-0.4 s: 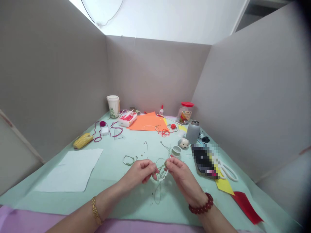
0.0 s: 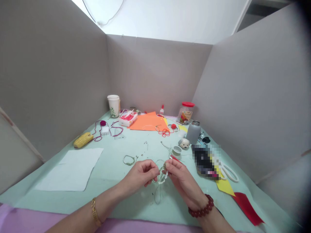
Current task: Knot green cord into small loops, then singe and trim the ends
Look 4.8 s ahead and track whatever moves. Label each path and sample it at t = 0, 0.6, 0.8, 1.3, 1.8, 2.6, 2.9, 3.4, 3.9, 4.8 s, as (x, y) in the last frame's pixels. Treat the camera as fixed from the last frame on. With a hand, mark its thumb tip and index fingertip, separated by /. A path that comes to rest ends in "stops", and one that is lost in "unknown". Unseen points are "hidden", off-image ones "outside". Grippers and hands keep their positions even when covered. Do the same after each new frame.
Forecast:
green cord bracelet with white beads: (160, 175) (156, 184) (156, 181) (157, 177) (157, 179) (158, 179) (158, 177) (158, 179) (160, 174) (158, 176)
left hand: (160, 170)/(157, 175) (160, 177)/(165, 167) (157, 170)/(161, 172) (155, 167)/(155, 174) (159, 170)/(154, 176) (159, 169)/(155, 177) (159, 170)/(155, 175) (160, 167)/(157, 175) (157, 171)/(155, 167) (156, 170)/(155, 175)
right hand: (166, 163)/(167, 169) (160, 168)/(163, 174) (160, 168)/(163, 176) (157, 171)/(162, 175) (159, 171)/(161, 175) (162, 170)/(164, 172) (161, 170)/(163, 174) (163, 169)/(164, 177) (164, 169)/(163, 175) (161, 170)/(162, 177)

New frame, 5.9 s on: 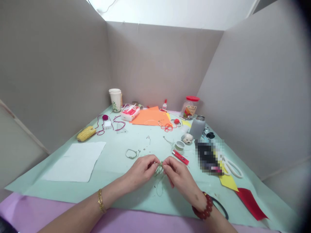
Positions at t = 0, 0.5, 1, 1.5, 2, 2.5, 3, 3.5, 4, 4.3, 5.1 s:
left hand: (157, 164)/(160, 169) (158, 165)/(159, 171) (158, 164)/(159, 170) (158, 166)/(158, 170) (160, 165)/(159, 171) (156, 157)/(157, 159) (165, 168)/(159, 167) (161, 164)/(158, 170) (160, 161)/(157, 168) (161, 163)/(159, 168) (161, 164)/(159, 168)

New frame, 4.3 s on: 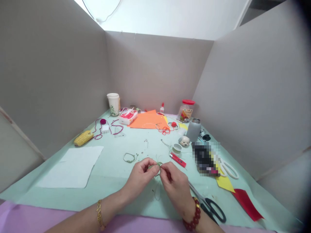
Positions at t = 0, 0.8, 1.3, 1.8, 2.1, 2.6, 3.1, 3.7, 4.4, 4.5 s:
right hand: (164, 168)/(161, 174) (164, 167)/(162, 171) (165, 168)/(161, 170) (164, 168)/(161, 175) (163, 168)/(160, 175) (161, 168)/(158, 171) (162, 168)/(159, 172) (160, 168)/(158, 174) (163, 161)/(159, 165) (161, 163)/(160, 166)

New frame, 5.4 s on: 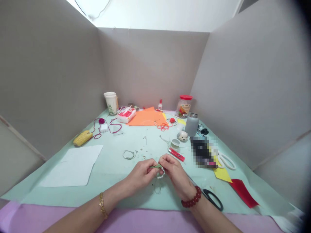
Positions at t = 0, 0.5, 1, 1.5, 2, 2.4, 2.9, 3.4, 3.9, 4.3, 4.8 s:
green cord bracelet with white beads: (159, 172) (155, 171) (157, 170) (161, 166) (163, 165) (161, 168) (160, 171) (161, 170) (162, 167) (161, 167) (158, 169)
left hand: (157, 170)/(158, 175) (154, 169)/(153, 174) (155, 162)/(153, 169) (155, 158)/(154, 166) (152, 153)/(150, 162) (152, 154)/(156, 156) (159, 172)/(159, 173) (159, 177)/(161, 175) (156, 170)/(160, 162) (155, 169)/(159, 159) (148, 156)/(154, 155)
right hand: (159, 160)/(163, 166) (156, 164)/(159, 166) (159, 159)/(161, 163) (164, 157)/(167, 161) (168, 155)/(171, 158) (163, 158)/(167, 162) (162, 158)/(165, 163) (161, 157)/(165, 162) (163, 157)/(167, 161) (161, 157)/(165, 162) (159, 159)/(163, 163)

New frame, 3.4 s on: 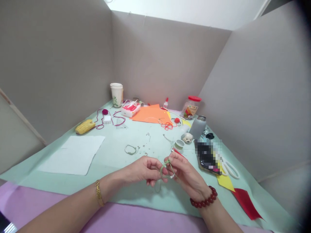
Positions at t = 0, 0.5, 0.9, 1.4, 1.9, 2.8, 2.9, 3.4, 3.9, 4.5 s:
green cord bracelet with white beads: (167, 170) (168, 168) (167, 167) (163, 169) (161, 171) (163, 176) (164, 176) (166, 173) (162, 173) (163, 174)
left hand: (163, 177)/(165, 175) (161, 170)/(165, 162) (160, 168)/(164, 159) (154, 154)/(160, 154) (158, 166)/(161, 168) (165, 168)/(161, 169) (164, 168)/(161, 169) (163, 170)/(161, 168) (162, 171)/(159, 167) (160, 169)/(161, 167)
right hand: (168, 157)/(171, 162) (170, 157)/(173, 161) (168, 157)/(171, 162) (165, 158)/(168, 163) (162, 160)/(166, 166) stops

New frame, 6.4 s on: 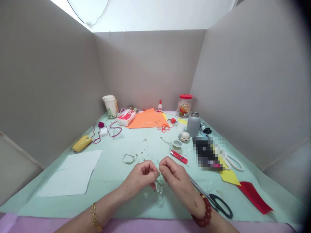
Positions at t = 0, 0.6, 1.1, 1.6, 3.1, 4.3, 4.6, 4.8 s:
green cord bracelet with white beads: (159, 183) (158, 184) (156, 183) (152, 185) (151, 193) (156, 190) (155, 188) (159, 189)
left hand: (161, 174)/(156, 177) (160, 173)/(157, 177) (158, 170)/(156, 172) (157, 175)/(155, 177) (157, 183)/(156, 184) (160, 183)/(159, 184) (160, 181)/(156, 183) (159, 178)/(157, 180)
right hand: (161, 166)/(164, 175) (159, 166)/(162, 174) (167, 163)/(171, 171) (165, 164)/(165, 172) (167, 182)/(165, 191) (168, 179)/(154, 175) (162, 176)/(161, 184) (165, 177)/(165, 185)

